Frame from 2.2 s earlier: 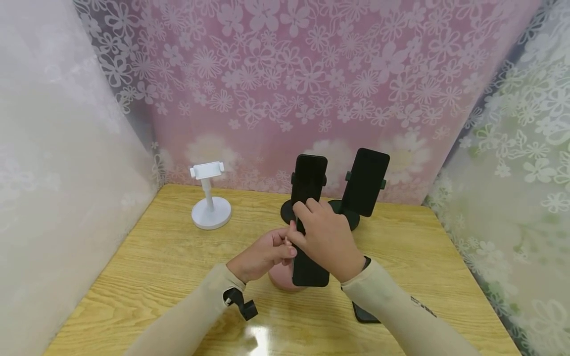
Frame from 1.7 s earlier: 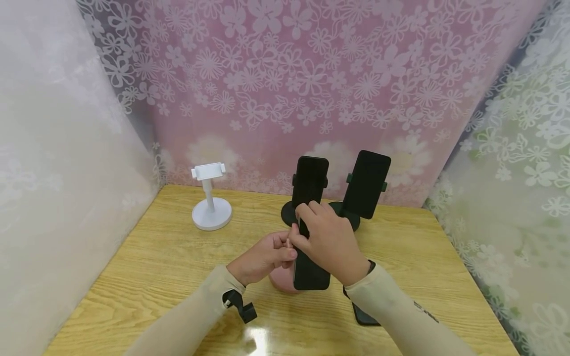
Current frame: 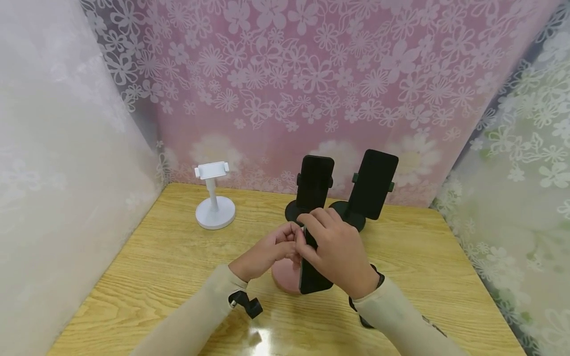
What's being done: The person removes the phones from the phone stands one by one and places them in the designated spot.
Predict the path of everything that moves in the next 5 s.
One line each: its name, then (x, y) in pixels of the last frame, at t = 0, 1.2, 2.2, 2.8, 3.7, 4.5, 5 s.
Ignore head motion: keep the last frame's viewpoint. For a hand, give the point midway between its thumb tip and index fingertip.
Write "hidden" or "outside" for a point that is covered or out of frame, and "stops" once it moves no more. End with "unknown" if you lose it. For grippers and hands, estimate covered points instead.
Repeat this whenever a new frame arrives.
black smartphone: (316, 258) (379, 271) (405, 289) stops
pink phone stand: (291, 270) (304, 262) stops
right hand: (305, 227) (388, 243) (388, 259) (385, 271) (385, 271) (385, 260) (344, 231)

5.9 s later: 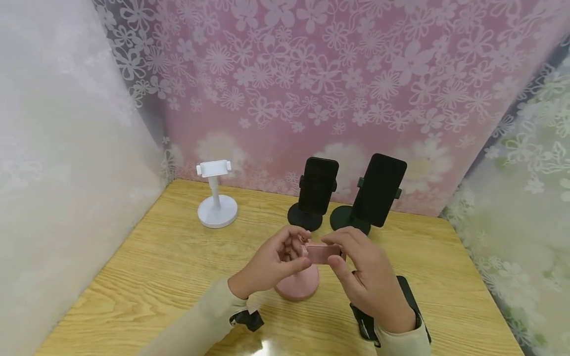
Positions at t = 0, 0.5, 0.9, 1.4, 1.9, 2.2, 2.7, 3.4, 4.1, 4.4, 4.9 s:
pink phone stand: (303, 267) (303, 267) (274, 250) (269, 207) (268, 204) (269, 202) (265, 199) stops
black smartphone: (318, 185) (318, 185) (318, 185) (318, 185) (318, 185) (318, 185) (318, 185) (318, 185) (317, 199) (315, 202) (295, 219)
black phone stand: (306, 210) (306, 210) (306, 210) (306, 210) (306, 210) (306, 210) (306, 210) (306, 210) (311, 227) (310, 237) (289, 260)
left hand: (316, 249) (309, 252) (279, 218) (267, 181) (268, 179) (270, 180) (272, 202) (281, 238) (281, 239) (280, 238) (282, 225)
right hand: (330, 248) (343, 243) (339, 238) (339, 237) (337, 236) (334, 235) (335, 225) (328, 207) (322, 213) (321, 216) (305, 232)

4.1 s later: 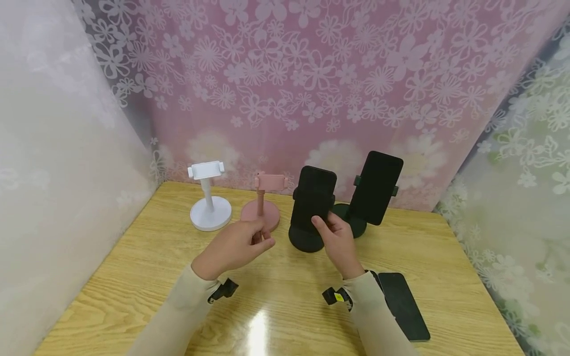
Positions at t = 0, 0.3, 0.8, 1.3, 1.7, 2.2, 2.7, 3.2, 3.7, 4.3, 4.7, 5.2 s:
black smartphone: (313, 199) (312, 203) (292, 221) (290, 236) (297, 255) (297, 262) (293, 253) (288, 261) (290, 262) (292, 262) (291, 261) (290, 265)
black phone stand: (308, 227) (307, 239) (286, 263) (276, 267) (274, 273) (274, 275) (274, 272) (275, 274) (273, 274) (275, 276) stops
left hand: (277, 242) (276, 241) (278, 228) (276, 243) (281, 263) (280, 265) (271, 251) (274, 256) (277, 256) stops
right hand: (318, 213) (318, 217) (303, 234) (301, 254) (305, 268) (319, 254) (318, 249) (317, 260) (315, 259) (322, 238) (291, 238) (282, 244)

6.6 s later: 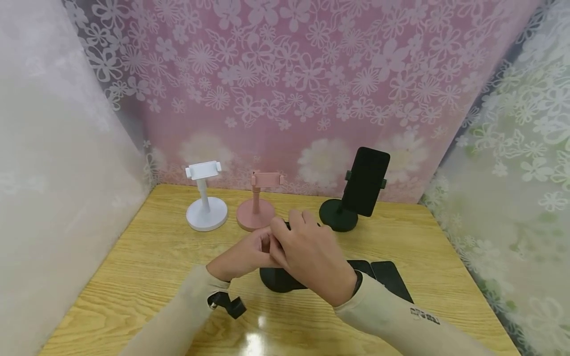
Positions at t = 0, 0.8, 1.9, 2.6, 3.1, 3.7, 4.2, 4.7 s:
black smartphone: (297, 256) (298, 256) (298, 259) (298, 260) (301, 260) (302, 265) (341, 299) (342, 292)
black phone stand: (280, 271) (280, 270) (278, 272) (278, 271) (279, 270) (280, 271) (287, 260) (285, 259)
right hand: (287, 235) (290, 232) (292, 234) (296, 235) (298, 236) (303, 241) (344, 270) (334, 264)

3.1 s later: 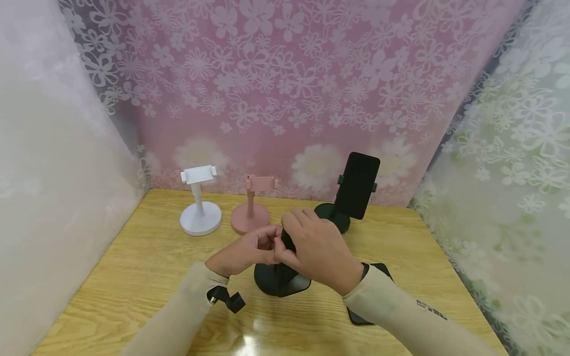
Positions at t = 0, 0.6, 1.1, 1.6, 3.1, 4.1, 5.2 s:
black smartphone: (296, 261) (297, 266) (335, 298) (336, 294) (327, 293) (331, 288) (331, 288)
black phone stand: (274, 271) (275, 271) (282, 260) (281, 260) (281, 260) (285, 251) (297, 218)
left hand: (287, 250) (294, 250) (295, 252) (296, 252) (299, 252) (293, 240) (298, 203)
right hand: (293, 237) (298, 241) (338, 268) (327, 265) (317, 266) (336, 242) (333, 244)

